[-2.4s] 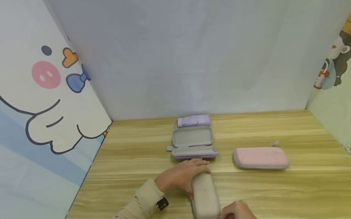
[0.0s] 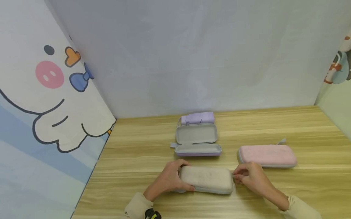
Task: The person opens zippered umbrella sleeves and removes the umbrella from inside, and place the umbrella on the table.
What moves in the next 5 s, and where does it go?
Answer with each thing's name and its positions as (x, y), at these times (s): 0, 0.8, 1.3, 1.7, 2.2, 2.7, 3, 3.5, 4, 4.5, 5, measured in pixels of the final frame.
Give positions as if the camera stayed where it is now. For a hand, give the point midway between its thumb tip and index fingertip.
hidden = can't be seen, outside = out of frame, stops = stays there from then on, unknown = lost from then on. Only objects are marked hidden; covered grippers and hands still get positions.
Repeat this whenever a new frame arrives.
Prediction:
right hand: (229, 173) (229, 174) (229, 175) (230, 176) (230, 175) (229, 178) (229, 180) (227, 183) (220, 184) (217, 185) (216, 185)

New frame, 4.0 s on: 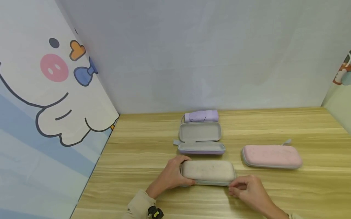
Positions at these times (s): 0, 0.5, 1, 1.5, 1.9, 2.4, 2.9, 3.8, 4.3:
right hand: (223, 184) (220, 184) (218, 185) (215, 185) (214, 185) (212, 185) (208, 184) (198, 183) (194, 183)

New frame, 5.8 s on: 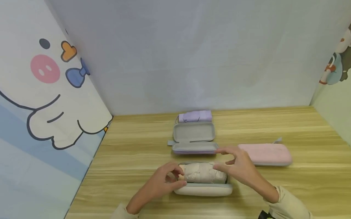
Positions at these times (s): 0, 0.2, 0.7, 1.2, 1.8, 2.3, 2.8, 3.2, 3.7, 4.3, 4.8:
beige zippered umbrella case: (202, 182) (202, 184) (203, 189) (201, 190) (201, 189) (201, 189) (201, 189) (201, 187) stops
cream folded umbrella: (202, 173) (201, 172) (201, 173) (201, 172) (202, 169) (211, 172) (230, 175) (249, 176) (265, 185) (274, 189) (275, 191)
left hand: (182, 174) (179, 170) (180, 179) stops
right hand: (209, 156) (210, 164) (209, 170) (208, 168) (210, 167) (222, 167) (242, 171) (261, 173) (276, 180) (283, 184) (282, 184)

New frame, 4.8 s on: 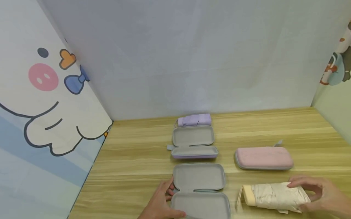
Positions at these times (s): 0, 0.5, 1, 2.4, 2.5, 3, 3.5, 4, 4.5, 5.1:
left hand: (177, 187) (178, 190) (180, 196) (178, 179) (178, 177) (182, 170) (190, 164) (204, 156) (215, 153) (228, 148)
right hand: (284, 189) (282, 190) (282, 189) (292, 183) (292, 182) (294, 178) (294, 174) (290, 162) (285, 148) (281, 138)

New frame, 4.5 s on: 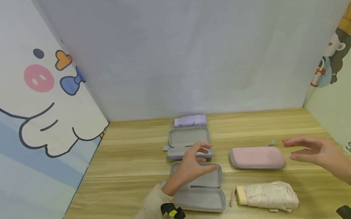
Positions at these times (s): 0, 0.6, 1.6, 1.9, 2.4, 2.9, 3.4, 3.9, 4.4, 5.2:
left hand: (210, 153) (223, 148) (236, 154) stops
right hand: (277, 147) (273, 139) (260, 142) (259, 141) (260, 142) (263, 144) (263, 146) (264, 146) (267, 146) (270, 148)

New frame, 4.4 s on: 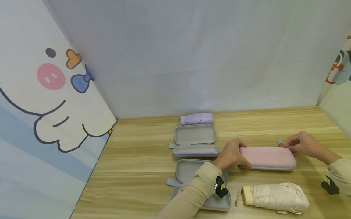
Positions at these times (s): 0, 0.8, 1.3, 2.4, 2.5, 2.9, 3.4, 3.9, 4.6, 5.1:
right hand: (277, 146) (280, 148) (279, 148) (284, 152) (284, 152) (285, 154) (286, 156) (286, 157) (288, 160) (288, 162)

